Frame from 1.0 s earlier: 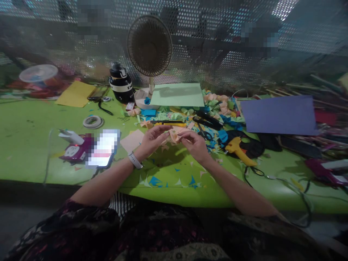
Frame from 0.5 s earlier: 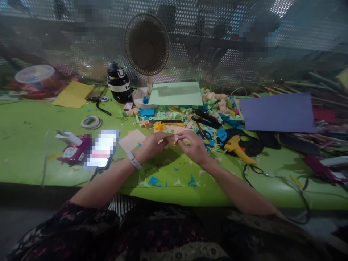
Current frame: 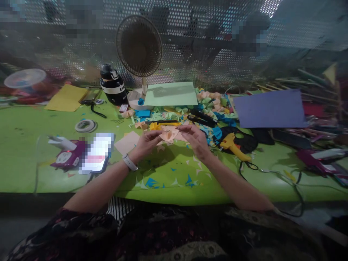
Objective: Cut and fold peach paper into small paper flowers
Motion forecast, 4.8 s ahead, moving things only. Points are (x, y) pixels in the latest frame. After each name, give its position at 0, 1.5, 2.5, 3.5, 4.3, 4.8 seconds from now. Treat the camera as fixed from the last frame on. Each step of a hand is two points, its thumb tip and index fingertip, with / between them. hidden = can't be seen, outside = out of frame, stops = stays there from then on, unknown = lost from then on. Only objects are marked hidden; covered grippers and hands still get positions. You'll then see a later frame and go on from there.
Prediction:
peach paper flower: (169, 135) (170, 141) (170, 144) (171, 138) (165, 154) (165, 154)
left hand: (167, 136)/(167, 135) (163, 141)/(169, 138) (166, 146)/(170, 140) (170, 145)/(171, 131) (159, 139)/(164, 130) (162, 138)/(165, 134)
right hand: (181, 133)/(181, 130) (176, 142)/(169, 140) (173, 145)/(169, 148) (173, 144)/(167, 142) (175, 149)/(172, 146) (177, 148)/(174, 148)

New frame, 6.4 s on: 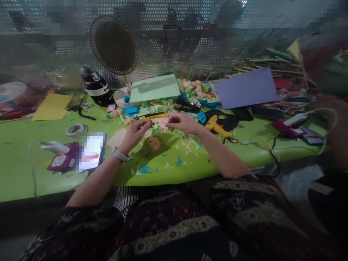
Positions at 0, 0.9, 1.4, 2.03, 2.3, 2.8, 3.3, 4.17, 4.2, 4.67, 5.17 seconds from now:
peach paper flower: (154, 144) (154, 144) (154, 144) (154, 144) (154, 144) (154, 144) (154, 144) (151, 139) (152, 139) (151, 136) (149, 136)
left hand: (152, 123)/(154, 126) (153, 123)/(150, 126) (156, 125)/(155, 128) (162, 133)/(160, 136) (161, 131)/(160, 131) (153, 124)/(152, 126) (143, 130)/(136, 133) (153, 144)/(155, 141) (153, 143)/(156, 140) (152, 139)/(154, 137) (148, 140)/(153, 136)
right hand: (166, 127)/(169, 127) (185, 128)/(184, 125) (178, 116)/(177, 118) (158, 131)/(161, 129) (167, 120)/(171, 121) (191, 133)/(191, 132) (179, 124)/(180, 124) (169, 140)/(173, 140) (168, 140)/(173, 140) (182, 117)/(184, 119) (221, 132)/(218, 128)

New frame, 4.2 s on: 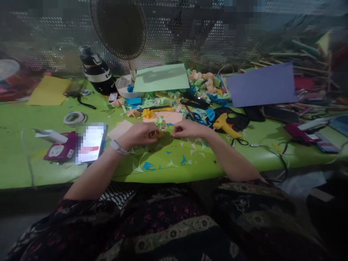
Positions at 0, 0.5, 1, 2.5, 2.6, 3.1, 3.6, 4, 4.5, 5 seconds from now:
peach paper flower: (156, 134) (155, 132) (153, 131) (161, 121) (160, 120) (165, 123) (171, 130) (150, 112) (145, 110) (145, 110)
yellow hot glue gun: (225, 125) (223, 125) (222, 124) hidden (175, 105) (177, 108) (173, 110) (187, 104) (169, 119) (168, 119)
left hand: (157, 139)/(160, 136) (156, 134)/(158, 132) (151, 135)/(157, 131) (158, 123)/(161, 121) (159, 124)/(162, 122) (162, 128)/(164, 121) (168, 134)/(165, 131) (155, 115)/(150, 118) (150, 114)/(146, 118) (151, 114)/(147, 118)
right hand: (173, 136)/(178, 136) (190, 113)/(192, 115) (229, 132)/(227, 127) unknown

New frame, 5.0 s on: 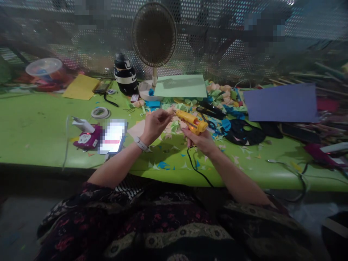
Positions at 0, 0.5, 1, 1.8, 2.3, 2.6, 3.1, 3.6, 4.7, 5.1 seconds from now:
peach paper flower: (171, 112) (171, 113) (171, 114) (172, 112) (173, 114) (172, 114) (175, 120) (176, 122) (183, 124) (182, 122)
yellow hot glue gun: (192, 122) (191, 122) (191, 122) (199, 120) (241, 119) (241, 129) (240, 136) stops
left hand: (173, 116)/(167, 120) (173, 117)/(168, 120) (172, 118)/(168, 121) (174, 114)/(169, 118) (173, 117)/(168, 118) (173, 117)/(167, 118) (177, 123)/(172, 124) (178, 125)/(174, 125) (182, 129)/(180, 128) (181, 127)/(177, 126)
right hand: (180, 129)/(186, 132) (178, 130)/(185, 133) (178, 130)/(182, 131) (185, 128)/(189, 129) (235, 128)/(241, 126) (236, 136)/(242, 131) (193, 139)/(189, 135) (186, 140)/(185, 137) (182, 136)/(183, 130) (188, 127)/(185, 129)

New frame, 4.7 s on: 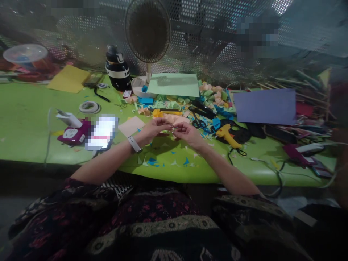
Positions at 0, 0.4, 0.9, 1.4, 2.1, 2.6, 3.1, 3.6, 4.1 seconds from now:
peach paper flower: (174, 122) (173, 120) (169, 116) (176, 120) (175, 120) (174, 121) (176, 124) stops
left hand: (173, 127)/(171, 125) (172, 125)/(168, 124) (169, 120)/(164, 118) (173, 126)/(168, 123) (173, 125)/(168, 122) (173, 122)/(169, 122) (173, 128)/(171, 131) stops
right hand: (172, 133)/(174, 128) (178, 125)/(177, 127) (177, 127)/(178, 130) (176, 127)/(177, 130) (179, 125)/(179, 125) (177, 129)/(179, 130) stops

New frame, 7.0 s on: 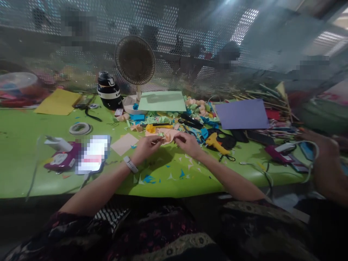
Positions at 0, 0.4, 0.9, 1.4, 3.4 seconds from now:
peach paper flower: (169, 137) (212, 77) (188, 101) stops
left hand: (162, 141)/(164, 140) (163, 144)/(166, 142) (167, 152)/(171, 151) (170, 161)/(174, 161) unknown
right hand: (175, 138)/(174, 140) (216, 82)/(214, 86) (184, 107)/(188, 110) (167, 138)/(166, 137) (163, 129)/(165, 129)

